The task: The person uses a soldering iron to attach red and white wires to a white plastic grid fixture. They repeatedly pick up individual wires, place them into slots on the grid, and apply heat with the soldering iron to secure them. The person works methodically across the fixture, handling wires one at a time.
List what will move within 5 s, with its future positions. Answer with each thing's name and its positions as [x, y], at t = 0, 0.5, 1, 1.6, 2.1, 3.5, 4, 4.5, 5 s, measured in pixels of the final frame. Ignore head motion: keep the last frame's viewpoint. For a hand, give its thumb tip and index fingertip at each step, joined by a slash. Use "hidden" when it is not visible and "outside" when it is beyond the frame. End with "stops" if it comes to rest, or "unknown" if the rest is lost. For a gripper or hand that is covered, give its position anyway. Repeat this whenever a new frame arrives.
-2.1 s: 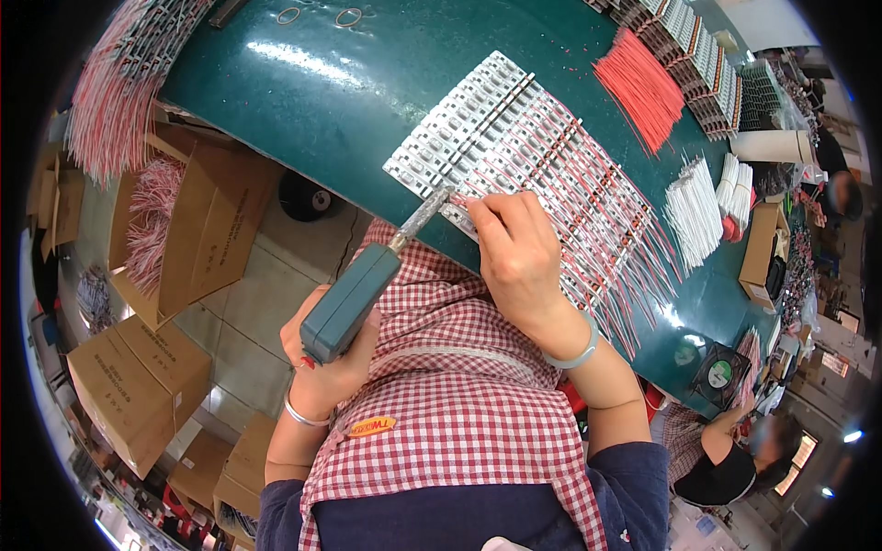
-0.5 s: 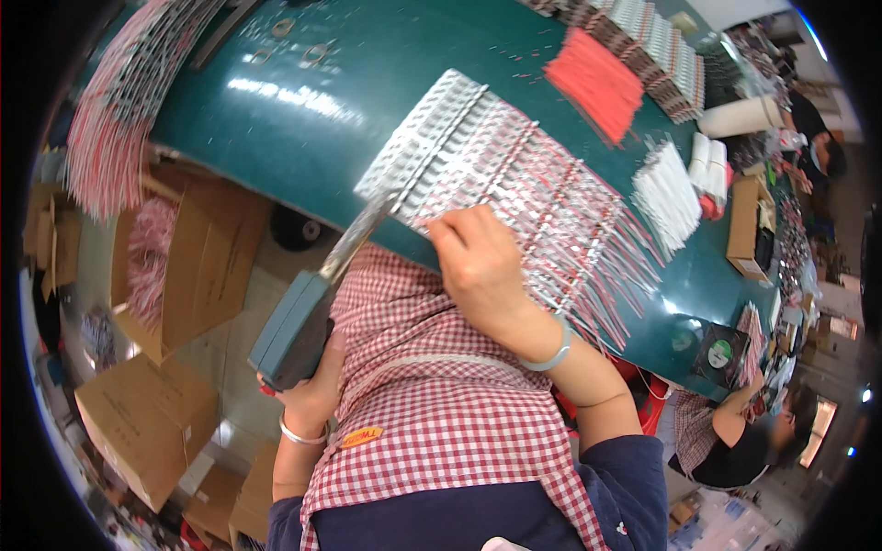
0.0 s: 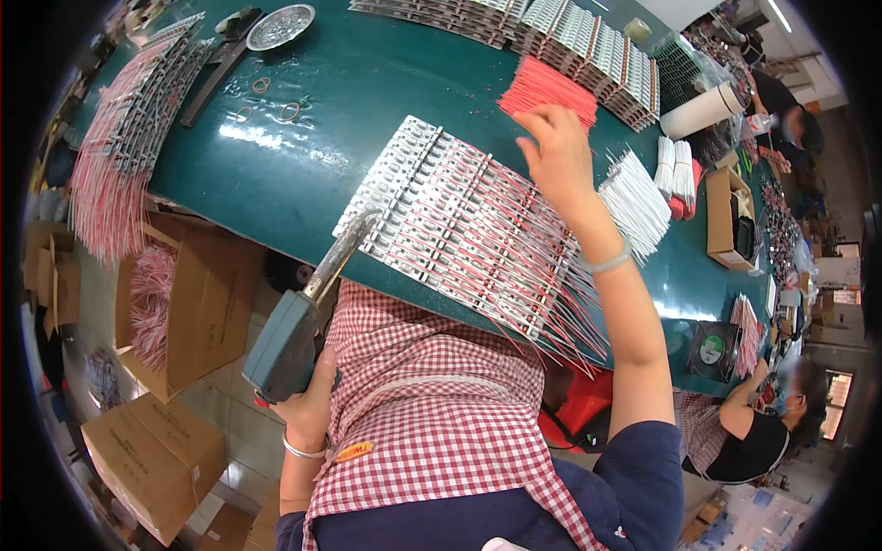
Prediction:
dark green soldering gun: [288, 335] [287, 314] [283, 285] [281, 290] [275, 247] [370, 223] [370, 228] [375, 229] [355, 234]
small bunch of white wires: hidden hidden hidden [618, 217] [590, 179] [463, 168] stops
left hand: [322, 352]/[298, 329] [316, 335]/[297, 309] [322, 309]/[301, 280] [322, 314]/[301, 281] [320, 277]/[301, 246] [384, 246]/[372, 231] [381, 247]/[373, 236] [382, 251]/[374, 238] [374, 260]/[365, 238]
right hand: [521, 141]/[519, 120] [512, 205]/[509, 189] [611, 235]/[620, 212] [614, 222]/[613, 217] [608, 203]/[605, 191] [476, 189]/[467, 160] stops

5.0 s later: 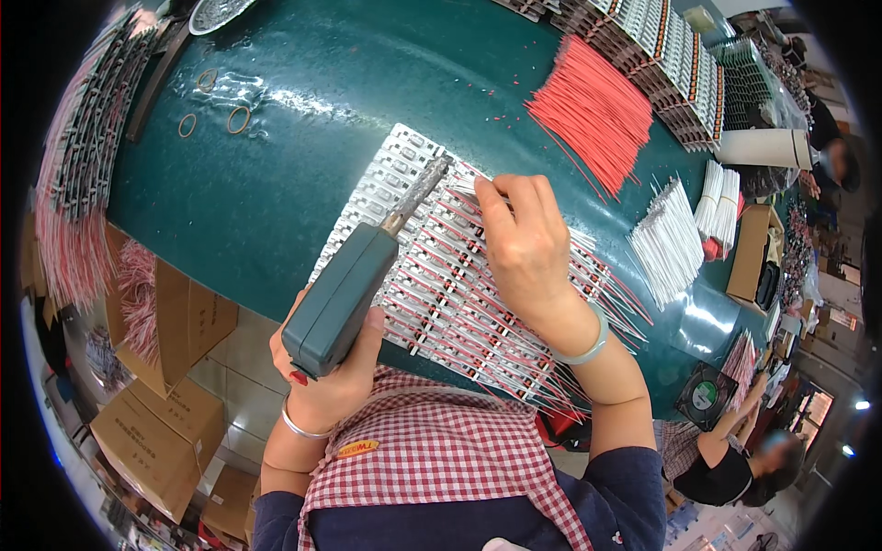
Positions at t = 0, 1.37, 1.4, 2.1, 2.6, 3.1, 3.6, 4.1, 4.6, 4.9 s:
dark green soldering gun: [349, 287] [352, 296] [350, 298] [352, 299] [333, 305] [353, 308] [338, 315] [335, 321] [350, 319] [334, 328]
small bunch of white wires: [478, 191] [464, 197] [463, 197] [463, 197] [461, 203] [454, 212] [451, 209] [447, 221] stops
left hand: [371, 315]/[360, 294] [369, 318]/[362, 306] [368, 319]/[362, 306] [369, 319]/[362, 305] [359, 330]/[346, 312] [362, 330]/[353, 316] [358, 337]/[347, 320] [355, 343]/[342, 324] stops
right hand: [491, 214]/[488, 182] [475, 220]/[471, 191] [475, 220]/[472, 191] [476, 221]/[473, 192] [479, 225]/[475, 194] [470, 236]/[463, 205] [465, 228]/[465, 205] [466, 245]/[460, 216] stops

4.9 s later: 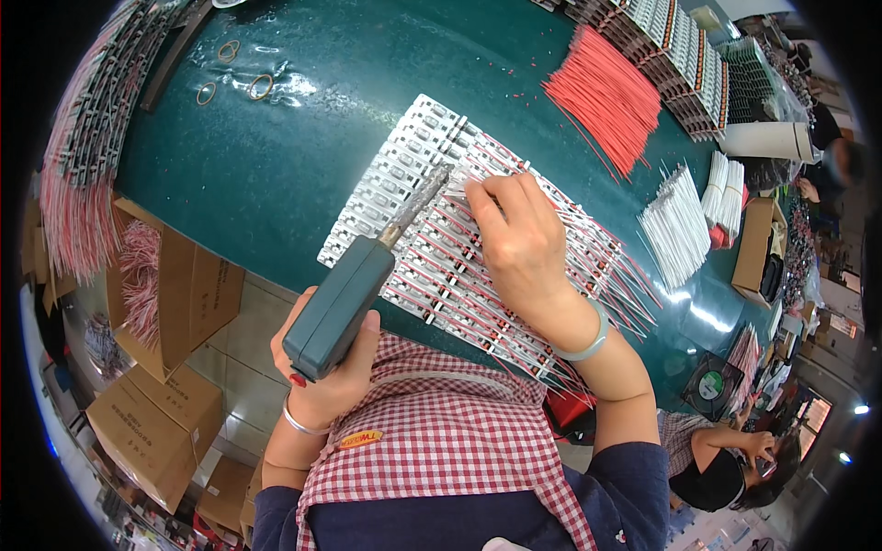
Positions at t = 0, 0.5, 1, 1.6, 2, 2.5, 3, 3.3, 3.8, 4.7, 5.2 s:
dark green soldering gun: [346, 296] [345, 304] [358, 302] [344, 306] [330, 306] [334, 296] [363, 288] [364, 287] [322, 299] [297, 296] [345, 307]
small bunch of white wires: [466, 191] [460, 203] [457, 203] [457, 202] [551, 237] [474, 205] [454, 195] [455, 193] [483, 178] [456, 207] [450, 211]
left hand: [368, 317]/[358, 298] [364, 325]/[351, 305] [367, 324]/[359, 308] [364, 329]/[352, 309] [354, 327]/[342, 304] [360, 322]/[344, 306] [373, 314]/[363, 297] [373, 314]/[365, 299] [354, 320]/[339, 301] [342, 330]/[315, 289] [361, 330]/[352, 312]
right hand: [483, 216]/[477, 186] [477, 226]/[473, 196] [475, 227]/[472, 198] [472, 224]/[470, 200] [572, 261]/[563, 231] [503, 221]/[483, 194] [476, 217]/[461, 189] [476, 215]/[461, 188] [505, 200]/[497, 171] [482, 226]/[467, 203] [473, 232]/[459, 206]

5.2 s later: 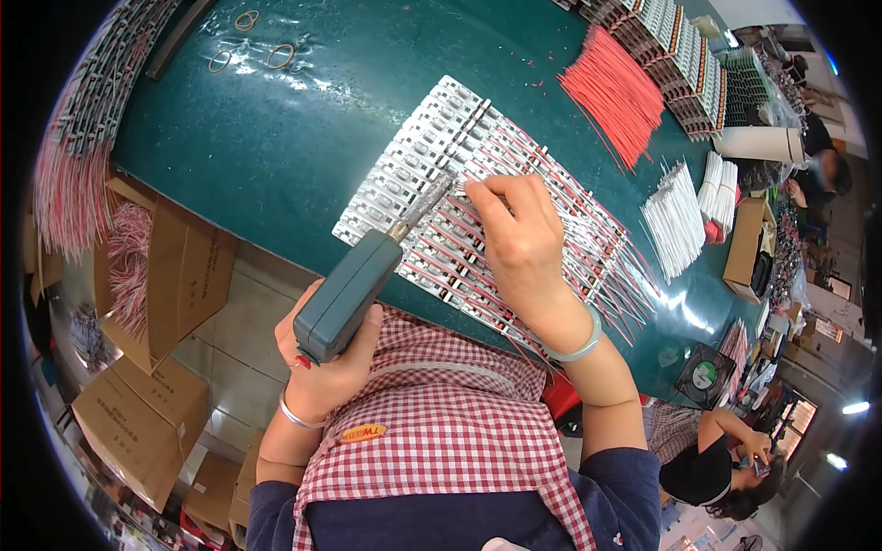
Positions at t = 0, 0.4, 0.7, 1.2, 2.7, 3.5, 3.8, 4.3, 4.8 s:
dark green soldering gun: [356, 285] [369, 290] [351, 297] [351, 303] [348, 313] [362, 313] [343, 321] [344, 324] [355, 324]
small bunch of white wires: [466, 191] [462, 192] [463, 191] [459, 201] [460, 207] [452, 209] [452, 208] [448, 219] [446, 218]
left hand: [372, 310]/[363, 291] [374, 311]/[367, 298] [368, 316]/[362, 297] [365, 321]/[357, 299] [363, 329]/[354, 310] [364, 335]/[358, 318] [359, 339]/[350, 321] [358, 341]/[347, 323] [361, 340]/[354, 328]
right hand: [487, 213]/[476, 185] [483, 212]/[475, 185] [482, 210]/[476, 187] [477, 225]/[471, 197] [476, 228]/[471, 203] [472, 229]/[461, 202] [472, 228]/[463, 202] [470, 239]/[457, 215] [465, 238]/[457, 213]

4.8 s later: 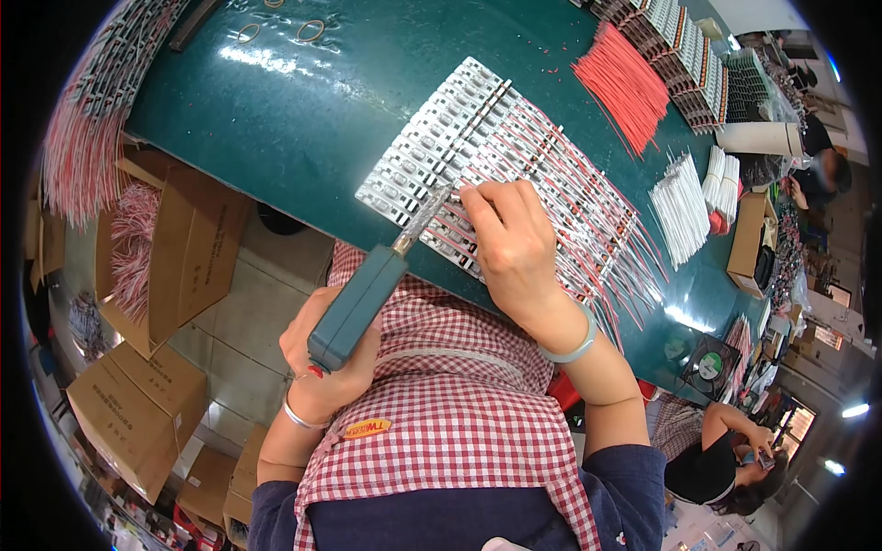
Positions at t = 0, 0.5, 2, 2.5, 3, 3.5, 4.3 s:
dark green soldering gun: [364, 299] [349, 305] [336, 308] [352, 313] [341, 317] [341, 321] [313, 316]
small bunch of white wires: [460, 194] [460, 193] [455, 198] [448, 211] [448, 208] [445, 217] hidden
left hand: [370, 317]/[363, 302] [364, 321]/[356, 305] [361, 329]/[351, 308] [361, 333]/[351, 313] [358, 332]/[347, 317] [356, 337]/[346, 318] [347, 337]/[328, 313]
right hand: [479, 215]/[472, 189] [477, 216]/[472, 188] [473, 218]/[467, 197] [468, 226]/[458, 209] [469, 224]/[458, 207] [461, 231]/[455, 216] [461, 236]/[455, 215]

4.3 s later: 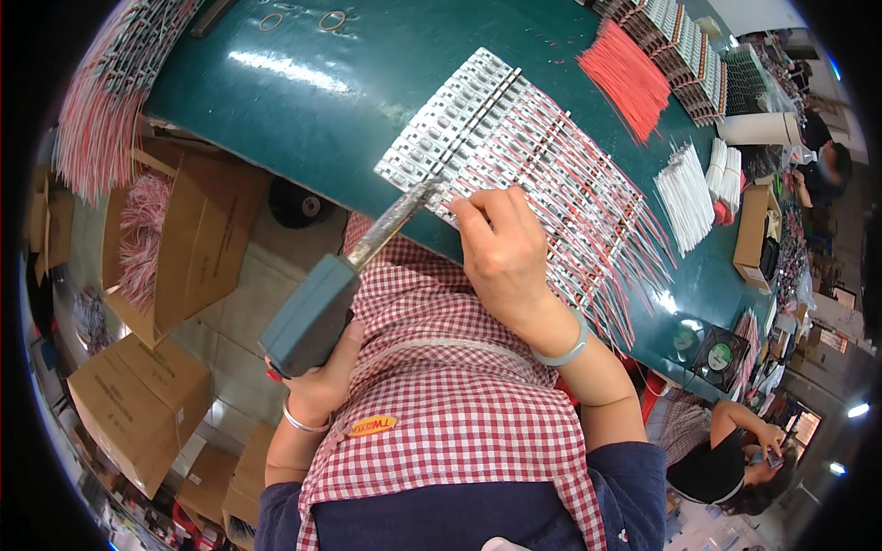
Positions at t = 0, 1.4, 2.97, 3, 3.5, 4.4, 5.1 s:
dark green soldering gun: [317, 307] [313, 312] [326, 318] [326, 316] [336, 304] [345, 309] [350, 293]
left hand: [352, 329]/[332, 304] [351, 332]/[331, 304] [356, 334]/[342, 313] [357, 333]/[341, 311] [364, 319]/[351, 295] [365, 322]/[353, 299] [371, 309]/[360, 284]
right hand: [466, 226]/[460, 204] [467, 219]/[471, 215] [448, 214]/[455, 211] [449, 214]/[455, 211] [492, 190]/[495, 182] [468, 195]/[475, 189] [481, 176]/[486, 171]

